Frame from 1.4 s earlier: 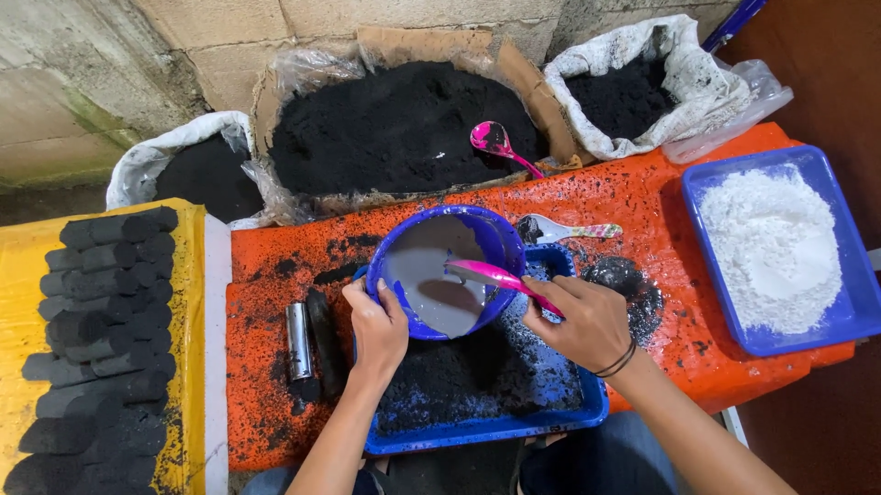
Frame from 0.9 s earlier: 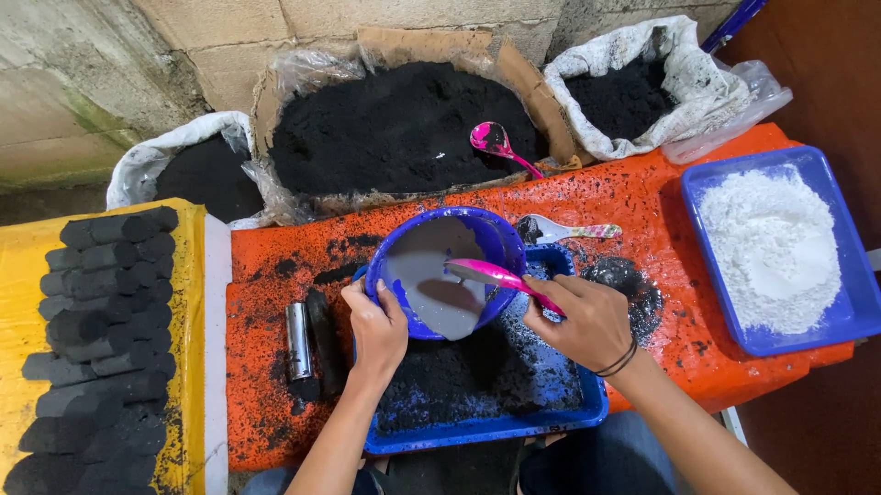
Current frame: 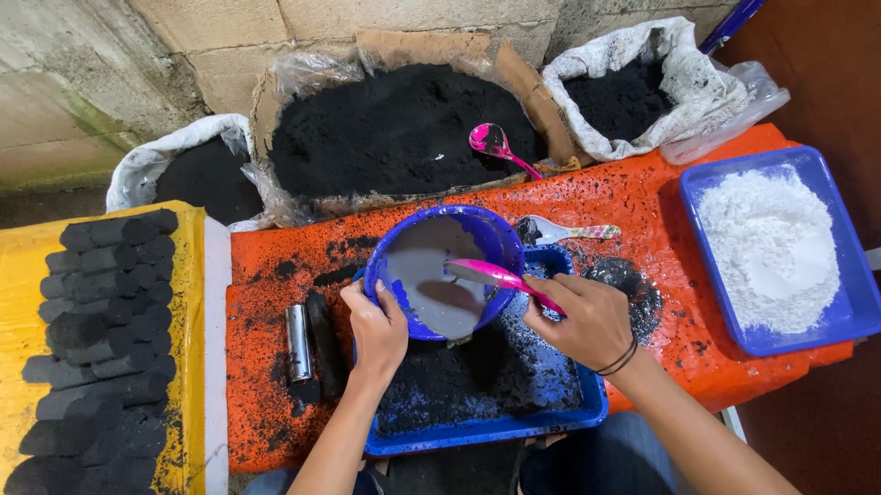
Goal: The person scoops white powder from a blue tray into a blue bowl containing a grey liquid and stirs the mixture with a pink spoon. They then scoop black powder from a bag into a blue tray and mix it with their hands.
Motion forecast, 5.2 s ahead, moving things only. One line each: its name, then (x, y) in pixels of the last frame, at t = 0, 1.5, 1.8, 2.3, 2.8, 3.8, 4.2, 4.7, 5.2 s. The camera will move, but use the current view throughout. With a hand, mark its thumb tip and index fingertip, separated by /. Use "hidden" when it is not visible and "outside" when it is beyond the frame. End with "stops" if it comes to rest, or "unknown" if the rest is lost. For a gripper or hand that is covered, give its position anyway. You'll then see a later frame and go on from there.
round blue bowl: (445, 272) (445, 272) (444, 271) (428, 261) (411, 250) (598, 281) (666, 329) stops
pink spoon coated with grey paste: (507, 281) (508, 280) (511, 278) (530, 284) (505, 330) (641, 314) (699, 349) stops
mound of damp black powder mixture: (461, 374) (461, 374) (461, 374) (461, 374) (461, 374) (461, 374) (461, 374) (461, 374) (449, 345)
left hand: (383, 286)/(377, 291) (381, 286)/(378, 292) (380, 285)/(377, 291) (373, 282)/(365, 287) (358, 281)/(353, 286) (549, 264)/(523, 265) (603, 323)/(587, 313) (460, 350)/(452, 325) (441, 346)/(433, 320)
right hand: (530, 294)/(529, 286) (533, 294)/(531, 287) (535, 294)/(535, 286) (557, 302)/(549, 296) (532, 339)/(518, 348) (792, 312)/(692, 299) (731, 326)/(715, 343) (599, 338)/(603, 308) (464, 342)/(461, 308)

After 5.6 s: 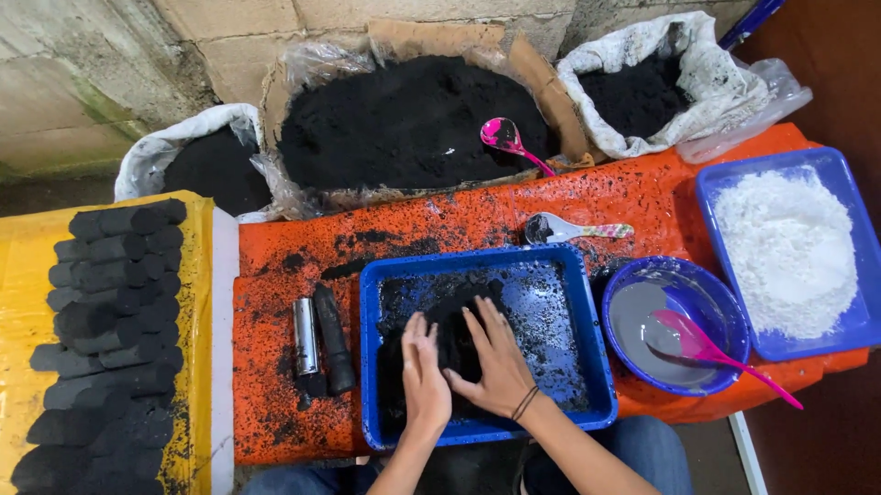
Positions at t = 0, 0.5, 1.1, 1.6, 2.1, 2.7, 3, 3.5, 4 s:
left hand: (422, 339)/(417, 313) (420, 335)/(423, 315) (403, 332)/(423, 322) (401, 333)/(422, 324) (396, 331)/(418, 323) (395, 328)/(418, 325) (399, 331)/(421, 327) (400, 326)/(423, 326) (473, 323)/(461, 296)
right hand: (446, 371)/(463, 308) (443, 361)/(447, 327) (437, 319)/(458, 323) (434, 360)/(446, 301) (453, 330)/(448, 317) (455, 353)/(450, 325) (464, 337)/(452, 311) (453, 337)/(463, 327) (470, 333)/(469, 295)

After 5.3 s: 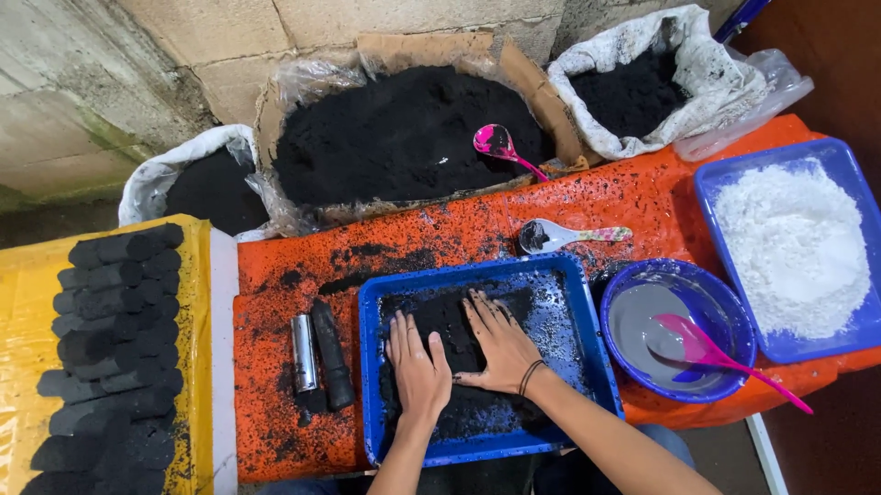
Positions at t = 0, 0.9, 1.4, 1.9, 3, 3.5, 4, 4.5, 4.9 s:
mound of damp black powder mixture: (457, 352) (444, 356) (452, 370) (479, 369) (452, 363) (451, 362) (470, 354) (446, 362) (458, 375)
left hand: (431, 335)/(409, 314) (401, 332)/(400, 316) (414, 324)/(420, 313) (482, 329)/(479, 304) (432, 339)/(422, 317) (419, 319)/(382, 300) (462, 320)/(456, 299) (452, 360)/(437, 335) (444, 333)/(432, 307)
right hand: (451, 380)/(465, 300) (430, 379)/(434, 324) (433, 337)/(442, 324) (496, 381)/(488, 337) (442, 351)/(436, 311) (470, 342)/(483, 304) (466, 347)/(484, 296) (444, 365)/(442, 325) (444, 338)/(445, 326)

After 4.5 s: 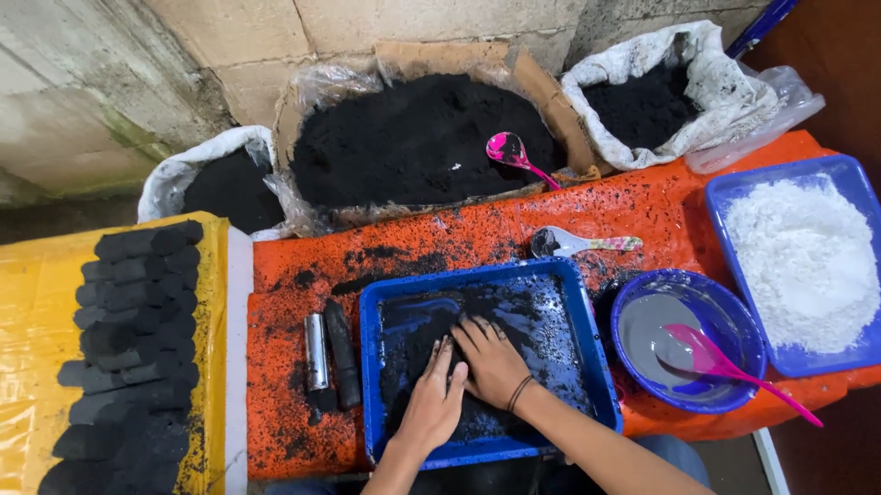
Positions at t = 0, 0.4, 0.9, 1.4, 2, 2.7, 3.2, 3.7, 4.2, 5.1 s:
mound of damp black powder mixture: (457, 366) (468, 380) (460, 364) (469, 361) (471, 362) (470, 363) (468, 375) (488, 365) (491, 369) (454, 365)
left hand: (464, 363)/(448, 339) (457, 337)/(443, 310) (429, 339)/(434, 318) (466, 340)/(458, 337) (456, 336)/(450, 342) (440, 342)/(424, 318) (451, 338)/(440, 323) (491, 354)/(478, 325) (500, 346)/(476, 356) (434, 343)/(423, 317)
right hand: (454, 369)/(452, 329) (454, 342)/(454, 330) (458, 410)/(457, 348) (464, 380)/(463, 338) (481, 376)/(484, 345) (466, 391)/(461, 366) (459, 347)/(461, 343) (510, 380)/(492, 336) (510, 352)/(500, 323) (434, 388)/(439, 333)

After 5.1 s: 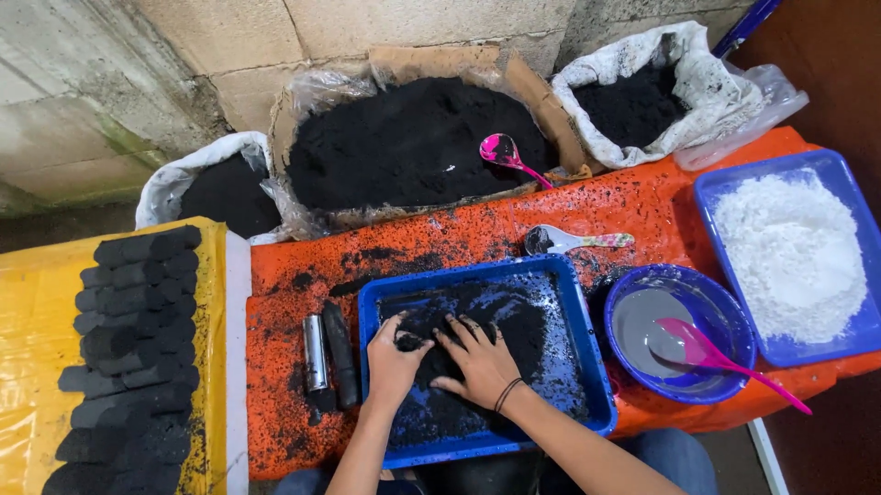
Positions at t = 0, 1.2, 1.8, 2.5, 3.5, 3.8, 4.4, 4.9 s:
mound of damp black powder mixture: (452, 360) (464, 353) (460, 354) (461, 368) (477, 351) (479, 365) (472, 372) (468, 370)
left hand: (431, 339)/(420, 314) (412, 328)/(419, 324) (432, 340)/(422, 315) (426, 349)/(427, 329) (477, 334)/(468, 338) (471, 330)/(462, 346) (451, 339)/(434, 312) (449, 341)/(443, 315)
right hand: (432, 383)/(437, 330) (408, 378)/(391, 356) (443, 380)/(449, 327) (439, 348)/(449, 336) (484, 342)/(485, 341) (488, 359)/(482, 333) (454, 348)/(453, 311) (460, 356)/(467, 349)

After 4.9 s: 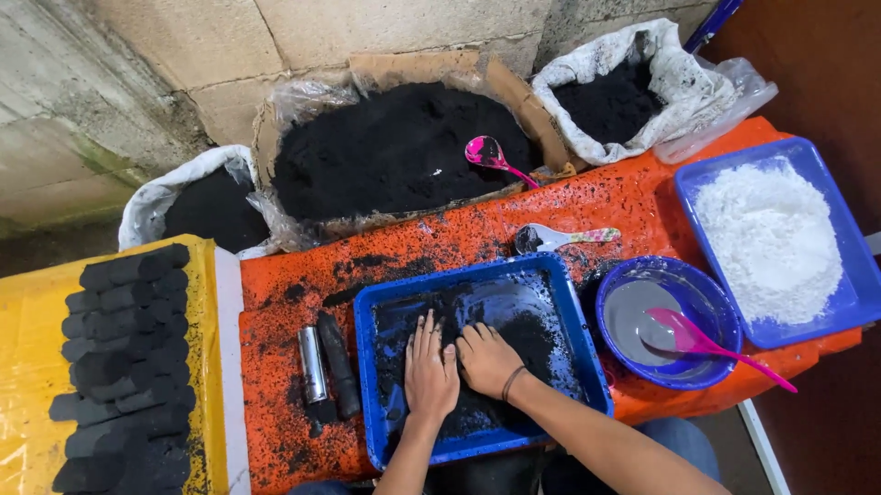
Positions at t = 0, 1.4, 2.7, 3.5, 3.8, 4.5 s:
mound of damp black powder mixture: (467, 371) (471, 372) (460, 358) (468, 349) (459, 358) (465, 353)
left hand: (447, 343)/(439, 318) (450, 345)/(447, 353) (426, 342)/(419, 324) (437, 341)/(433, 316) (439, 343)/(429, 318) (440, 350)/(422, 317)
right hand: (458, 358)/(465, 350) (454, 329)/(465, 330) (443, 375)/(430, 345) (455, 386)/(465, 315) (444, 378)/(442, 336) (442, 391)/(434, 328)

